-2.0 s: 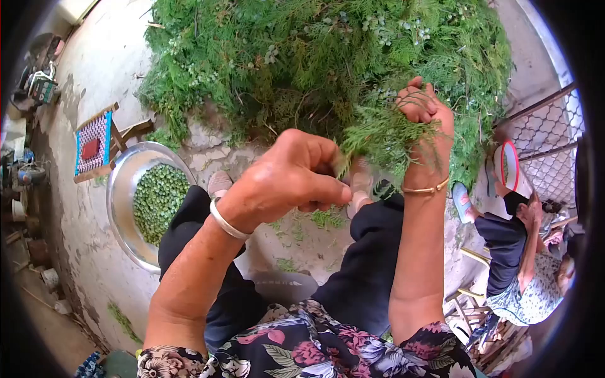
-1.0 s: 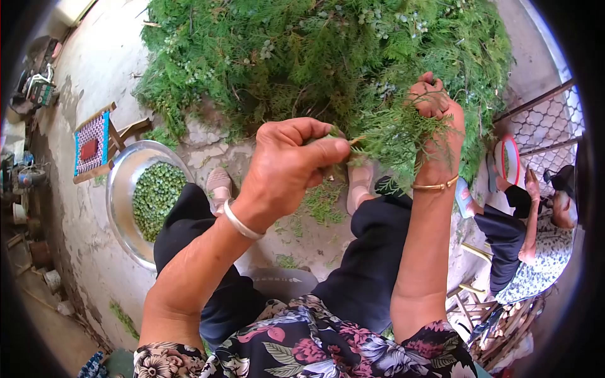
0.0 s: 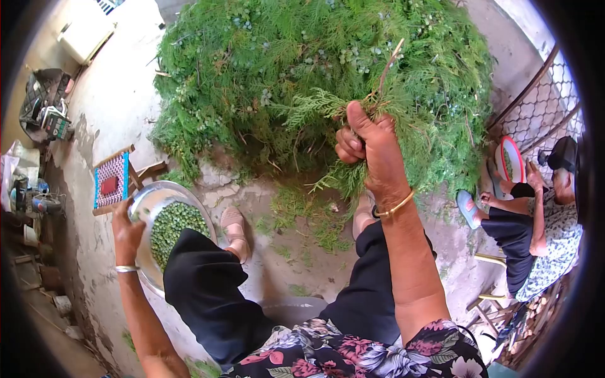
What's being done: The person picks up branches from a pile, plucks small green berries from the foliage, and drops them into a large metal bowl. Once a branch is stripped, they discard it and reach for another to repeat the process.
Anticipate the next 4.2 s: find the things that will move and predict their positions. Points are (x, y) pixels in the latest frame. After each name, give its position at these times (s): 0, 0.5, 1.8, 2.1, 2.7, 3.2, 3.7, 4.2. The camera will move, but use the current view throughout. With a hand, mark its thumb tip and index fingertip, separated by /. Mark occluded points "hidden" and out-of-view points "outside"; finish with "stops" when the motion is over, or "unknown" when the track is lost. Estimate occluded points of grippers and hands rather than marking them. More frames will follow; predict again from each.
small cypress branch: (359, 118) (338, 136) (235, 140) (235, 141) (311, 153) (339, 157) (318, 148) (152, 210)
left hand: (135, 218)/(127, 198) (327, 198)/(327, 181) (233, 145)/(239, 140) (227, 147)/(238, 151) (312, 181)/(310, 190) (284, 154)/(283, 147) (302, 172)/(296, 148) (139, 204)/(138, 193)
right hand: (358, 98)/(350, 119) (362, 98)/(321, 109) (308, 134)/(301, 138) (317, 120)/(304, 128) (302, 134)/(303, 127) (360, 103)/(356, 111) (320, 121)/(310, 130) (334, 122)/(326, 131)

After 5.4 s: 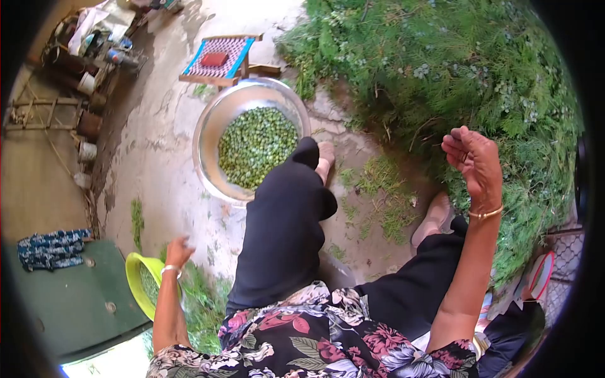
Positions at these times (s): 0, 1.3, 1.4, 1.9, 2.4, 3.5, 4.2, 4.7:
large forked cypress branch with berries: hidden (326, 59) (333, 57) (426, 125) (464, 161) (476, 126) (476, 128) (496, 121)
left hand: (193, 249)/(187, 238) (316, 91)/(311, 92) (326, 93)/(323, 94) (391, 212)/(386, 210) (354, 165)/(345, 160) (476, 89)/(466, 95) (441, 79)/(428, 55) (453, 70)/(457, 79)
right hand: (465, 126)/(456, 132) (461, 138)/(457, 152) (462, 137)/(458, 152) (483, 151)/(475, 153) (499, 163)/(489, 165) (488, 138)/(496, 131) (505, 125)/(499, 128) (525, 133)/(517, 128)

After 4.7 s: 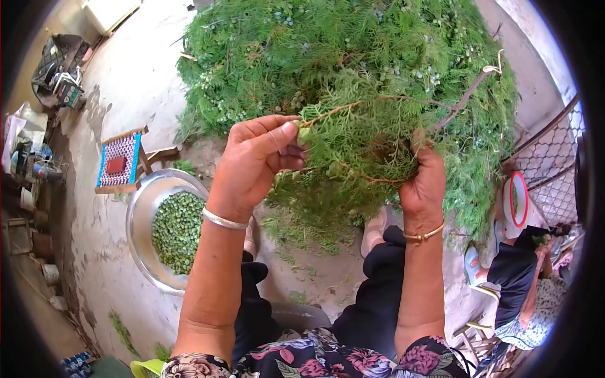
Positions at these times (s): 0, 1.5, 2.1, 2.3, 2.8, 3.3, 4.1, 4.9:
large forked cypress branch with berries: (369, 142) (348, 155) (335, 165) (343, 160) (352, 161) (360, 158) (365, 162) (375, 160)
handful of green berries: hidden hidden hidden hidden (272, 159) (286, 155) hidden hidden
left hand: (288, 122)/(301, 125) (256, 112)/(257, 115) (202, 103)/(202, 107) (232, 110)/(231, 110) (272, 113)/(284, 121) (285, 131)/(287, 136) (199, 107)/(206, 113) (336, 169)/(337, 163)
right hand: (417, 128)/(405, 127) (396, 135)/(388, 142) (375, 149)/(369, 156) (388, 142)/(381, 151) (403, 137)/(403, 146) (418, 134)/(419, 143) (410, 141)/(406, 144) (427, 136)/(410, 137)

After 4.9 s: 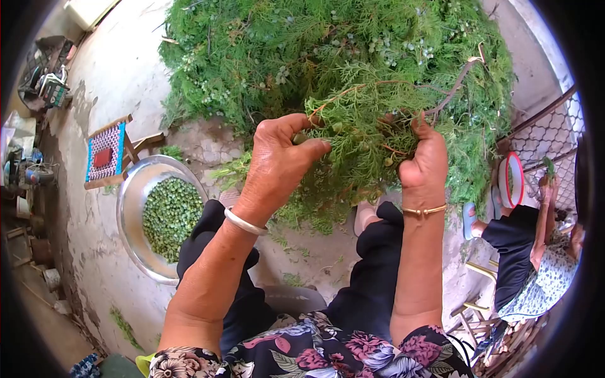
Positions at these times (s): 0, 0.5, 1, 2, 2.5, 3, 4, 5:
large forked cypress branch with berries: (364, 132) (350, 132) (352, 134) (396, 121) (361, 130) (362, 136) (386, 133) (355, 135)
handful of green berries: hidden hidden hidden (347, 191) hidden hidden (358, 204) (340, 168)
left hand: (321, 143)/(321, 137) (322, 126)/(327, 122) (318, 127)/(305, 135) (359, 167)/(362, 175) (340, 140)/(336, 135) (352, 154)/(344, 151) (364, 191)/(374, 197) (369, 171)/(358, 176)
right hand: (421, 107)/(402, 108) (400, 106)/(385, 111) (405, 110)/(396, 114) (438, 103)/(434, 112) (405, 106)/(394, 106) (403, 103)/(392, 113) (426, 109)/(417, 108) (391, 106)/(382, 118)

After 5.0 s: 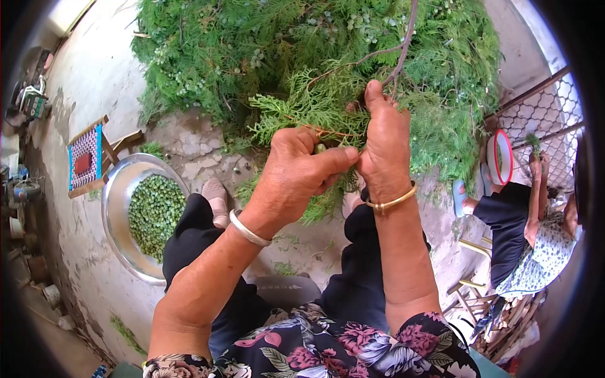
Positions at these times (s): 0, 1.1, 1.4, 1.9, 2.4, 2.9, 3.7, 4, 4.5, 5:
large forked cypress branch with berries: (336, 113) (336, 108) (336, 110) (337, 100) (322, 81) (299, 89) (262, 63) (266, 65) (295, 65) (323, 69)
handful of green berries: hidden hidden hidden hidden hidden hidden hidden hidden (241, 93) (200, 124)
left hand: (353, 151)/(342, 157) (108, 183)/(105, 171) (111, 191)/(94, 173) (310, 134)/(306, 121) (291, 100)/(269, 100) (235, 90)/(241, 89) (269, 112)/(265, 98) (278, 109)/(271, 95) (249, 101)/(254, 95) (194, 89)/(200, 93)
right hand: (374, 80)/(365, 94) (421, 86)/(398, 75) (418, 84)/(394, 72) (405, 82)/(382, 69) (396, 83)/(365, 69) (366, 77)/(333, 70) (283, 144)/(292, 106) (298, 130)/(289, 108) (313, 100)/(305, 90) (360, 75)/(356, 66)

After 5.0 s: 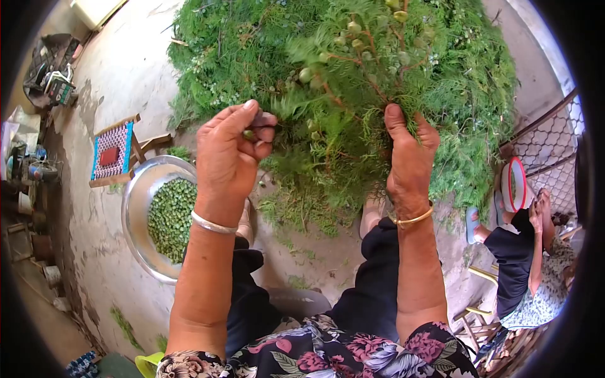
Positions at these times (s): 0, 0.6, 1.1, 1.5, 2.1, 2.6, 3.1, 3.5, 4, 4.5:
large forked cypress branch with berries: (359, 99) (341, 103) (334, 103) (334, 114) (356, 114) (365, 116) (354, 115) (375, 121) (418, 140) (376, 130)
handful of green berries: (251, 135) (265, 133) (277, 132) (252, 116) (219, 97) hidden hidden hidden (296, 168) hidden
left hand: (248, 104)/(253, 108) (281, 94)/(288, 103) (265, 92)/(277, 105) (283, 100)/(286, 103) (198, 84)/(205, 88) (327, 143)/(317, 140) (307, 133)/(306, 137) (298, 121)/(300, 123) (302, 122)/(310, 142) (339, 132)/(344, 139)
right hand: (390, 107)/(386, 98) (378, 114)/(377, 106) (363, 118)/(358, 108) (357, 124)/(353, 115) (375, 130)/(373, 120) (394, 117)/(395, 115) (376, 119)/(376, 117) (393, 115)/(389, 119) (436, 122)/(434, 118) (392, 120)/(388, 123)

